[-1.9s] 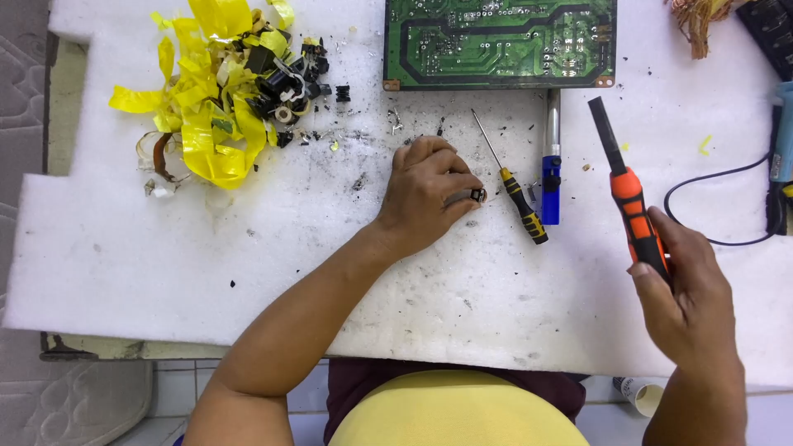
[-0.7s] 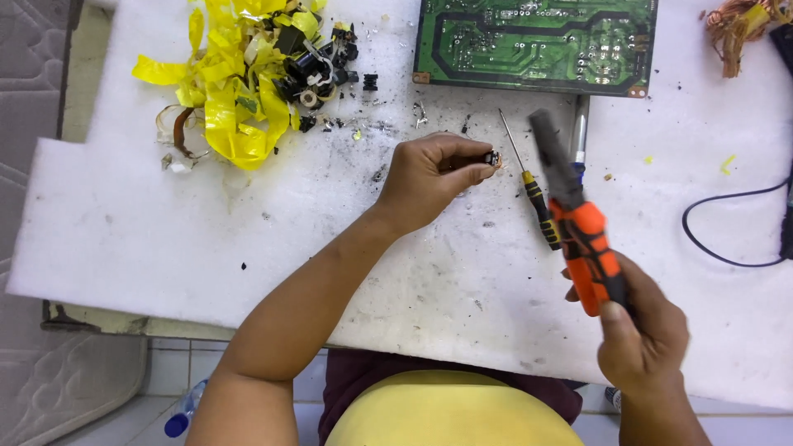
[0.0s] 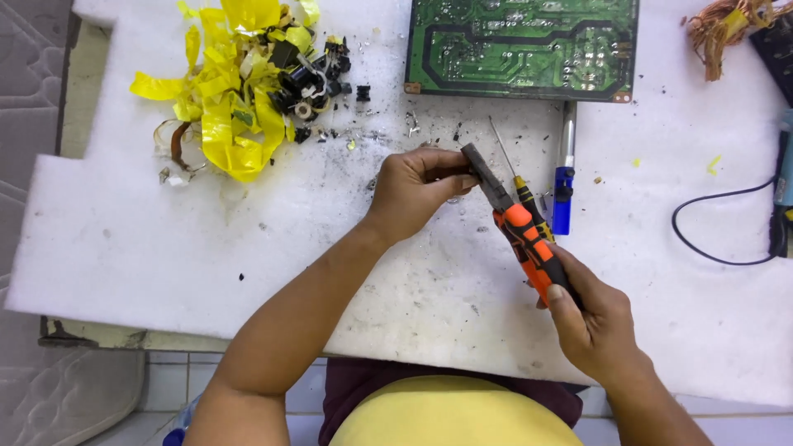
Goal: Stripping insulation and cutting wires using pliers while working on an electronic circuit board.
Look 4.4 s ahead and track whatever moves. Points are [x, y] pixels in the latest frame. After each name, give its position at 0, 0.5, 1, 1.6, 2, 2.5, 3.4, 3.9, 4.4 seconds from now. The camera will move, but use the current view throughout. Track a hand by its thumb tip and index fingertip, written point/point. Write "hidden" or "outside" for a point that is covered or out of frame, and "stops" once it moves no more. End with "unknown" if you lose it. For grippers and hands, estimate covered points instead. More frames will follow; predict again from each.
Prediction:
orange and black pliers: [517, 221] [571, 219] [567, 207] [651, 180] [631, 180] stops
small black coil component: [472, 172] [484, 157] [487, 161] [475, 153] [490, 178] [496, 185] [494, 176] [488, 189] [494, 186]
left hand: [474, 184]/[474, 158] [481, 170]/[480, 144] [483, 178]/[485, 149] [473, 162]/[478, 136] [491, 185]/[501, 163] [490, 196]/[497, 166] [467, 162]/[481, 163] [483, 167]/[491, 155] [486, 171]/[492, 140]
right hand: [557, 289]/[548, 245] [600, 295]/[601, 246] [594, 284]/[587, 240] [640, 252]/[668, 215] [573, 227]/[586, 204] [503, 197]/[510, 178] [509, 179]/[496, 169] [495, 183]/[483, 166] [495, 176]/[494, 172]

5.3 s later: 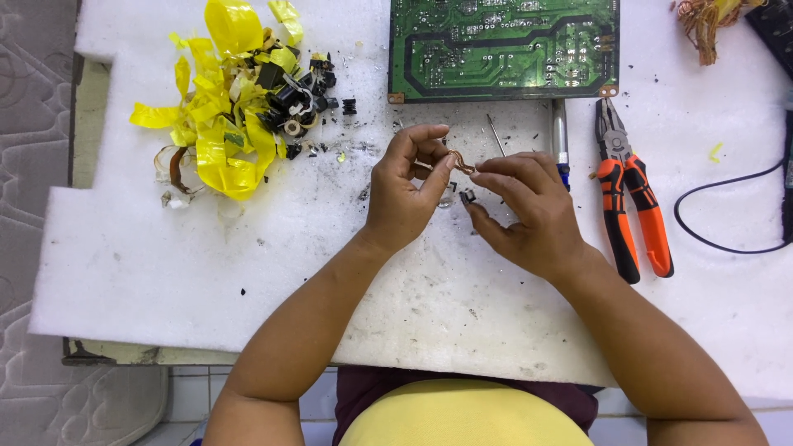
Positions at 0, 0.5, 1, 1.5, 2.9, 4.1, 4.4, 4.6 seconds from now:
yellow and black screwdriver: [499, 145] [499, 145] [499, 145] [519, 186] [523, 220] [493, 250] [509, 219] [508, 219]
small black coil component: [467, 196] [467, 178] [467, 160] [466, 158] [456, 164] [469, 174] [451, 159] [452, 156]
small copper wire loop: [460, 162] [480, 179] [498, 154] [489, 191] stops
left hand: [450, 159]/[445, 131] [473, 188]/[472, 155] [443, 149]/[447, 124] [463, 160]/[465, 153] [445, 165]/[449, 154] [469, 178]/[472, 163] [451, 169]/[450, 151] [449, 165]/[451, 144]
right hand: [466, 200]/[468, 177] [485, 188]/[479, 184] [510, 153]/[519, 139] [513, 172]/[519, 156] [521, 202]/[513, 143] [489, 209]/[476, 170] [504, 196]/[495, 162] [497, 189]/[496, 163]

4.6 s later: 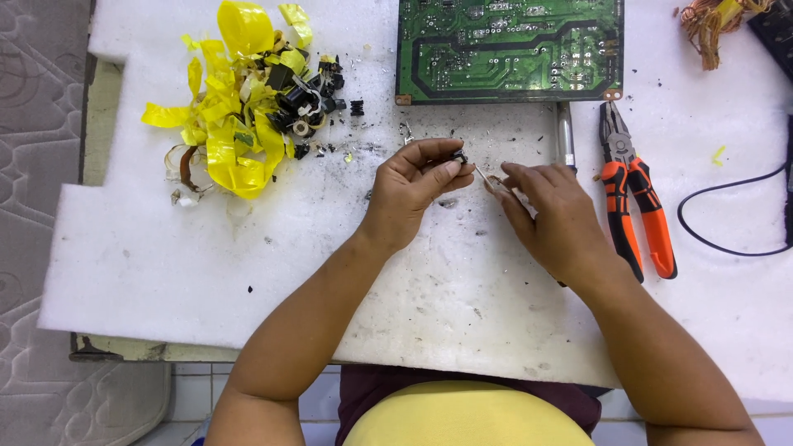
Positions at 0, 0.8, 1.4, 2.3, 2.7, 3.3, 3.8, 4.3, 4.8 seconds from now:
orange and black pliers: [627, 177] [631, 182] [525, 208] [588, 217] [552, 203] [536, 217] [560, 157] [540, 161] [546, 161]
yellow and black screwdriver: [518, 217] [500, 231] stops
small black coil component: [460, 157] [461, 161] [457, 159] [459, 161] [464, 156] [468, 176] [497, 204] stops
left hand: [456, 166]/[458, 145] [448, 170]/[456, 148] [451, 173]/[457, 145] [449, 171]/[459, 150] [452, 170]/[460, 146] [460, 183]/[469, 165] [487, 213]/[492, 188] [488, 214]/[493, 193] [495, 218]/[497, 192]
right hand: [503, 191]/[502, 164] [622, 232]/[660, 212] [538, 275]/[570, 208] [558, 274]/[633, 217] [545, 265]/[600, 202] [532, 280]/[573, 213] [514, 228]/[549, 171] [496, 222]/[542, 161] [521, 224]/[524, 160]

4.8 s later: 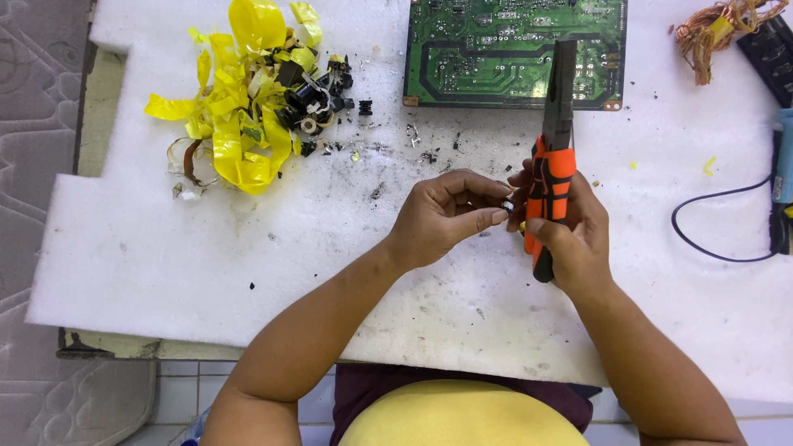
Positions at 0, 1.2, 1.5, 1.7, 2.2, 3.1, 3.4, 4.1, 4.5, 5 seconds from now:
orange and black pliers: [555, 164] [456, 191] [496, 216] [515, 195] [610, 144] [566, 148] [546, 120] stops
small black coil component: [507, 206] [433, 201] [418, 200] [402, 155] [424, 146] [493, 73] [494, 75] [496, 77] stops
left hand: [502, 218]/[504, 193] [442, 143]/[502, 131] [355, 145]/[420, 129] [365, 145]/[412, 136] [412, 145]/[433, 124] [492, 82]/[487, 62] [495, 84]/[486, 68] [495, 86]/[486, 74] [502, 91]/[495, 66] [500, 90]/[497, 74]
right hand: [527, 224]/[530, 163] [466, 233]/[469, 172] [484, 263]/[477, 205] [510, 242]/[493, 219] [600, 214]/[571, 162] [579, 207]/[574, 171] [561, 181]/[571, 119] [567, 173]/[568, 104] [561, 173]/[566, 109] [559, 175]/[566, 111]

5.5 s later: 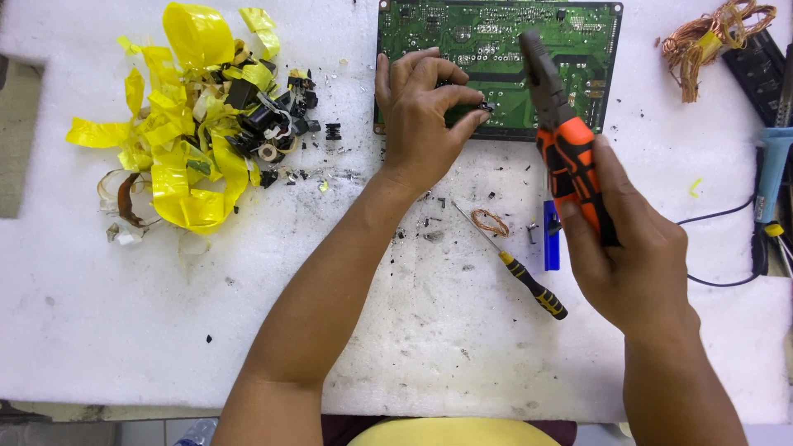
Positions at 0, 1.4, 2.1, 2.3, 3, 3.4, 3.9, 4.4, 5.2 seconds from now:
orange and black pliers: [567, 139] [619, 172] [622, 179] [622, 179] [622, 179] [673, 195] [557, 162] [531, 163] [547, 162]
blue and silver desoldering pump: [551, 217] [551, 217] [640, 226] [690, 194] [678, 171] stops
left hand: [490, 115]/[478, 101] [481, 108]/[471, 107] [481, 103]/[471, 89] [474, 105]/[478, 97] [480, 111]/[487, 94] [484, 109]/[482, 92] [487, 109]/[480, 93] [482, 116]/[477, 95] [491, 115]/[485, 109]
right hand: [577, 207]/[607, 145] [645, 215]/[631, 184] [624, 247]/[643, 204] [668, 206]/[697, 170] [584, 227]/[642, 206] [685, 244]/[663, 233] [581, 217]/[565, 175] [557, 211]/[538, 175] [569, 222]/[562, 173]

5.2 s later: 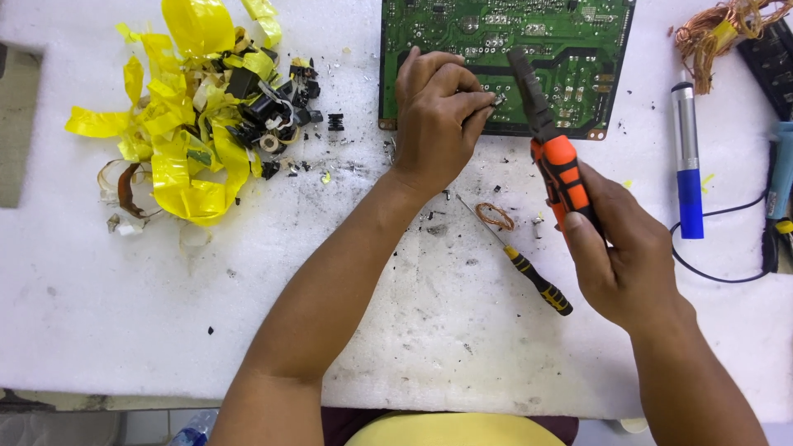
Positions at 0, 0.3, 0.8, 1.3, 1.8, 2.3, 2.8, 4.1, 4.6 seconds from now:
orange and black pliers: [555, 155] [544, 159] [555, 155] [541, 162] [547, 163] [542, 164] [539, 166] [542, 200] [540, 201]
small black coil component: [498, 100] [496, 105] [500, 105] [498, 107] [503, 100] [499, 107] [492, 104] [473, 67] [530, 155]
left hand: [497, 106]/[491, 100] [499, 105]/[491, 104] [504, 114]/[493, 102] [500, 110]/[493, 106] [502, 108]/[500, 88] [497, 105]/[496, 103] [493, 114]/[484, 87] [468, 81]/[463, 61] [518, 171]/[527, 151]
right hand: [576, 217]/[571, 166] [563, 213]/[556, 166] [575, 213]/[567, 163] [564, 208]/[547, 169] [565, 211]/[557, 171] [562, 211]/[551, 175] [557, 213]/[546, 177] [566, 250]/[579, 183] [526, 241]/[545, 242]

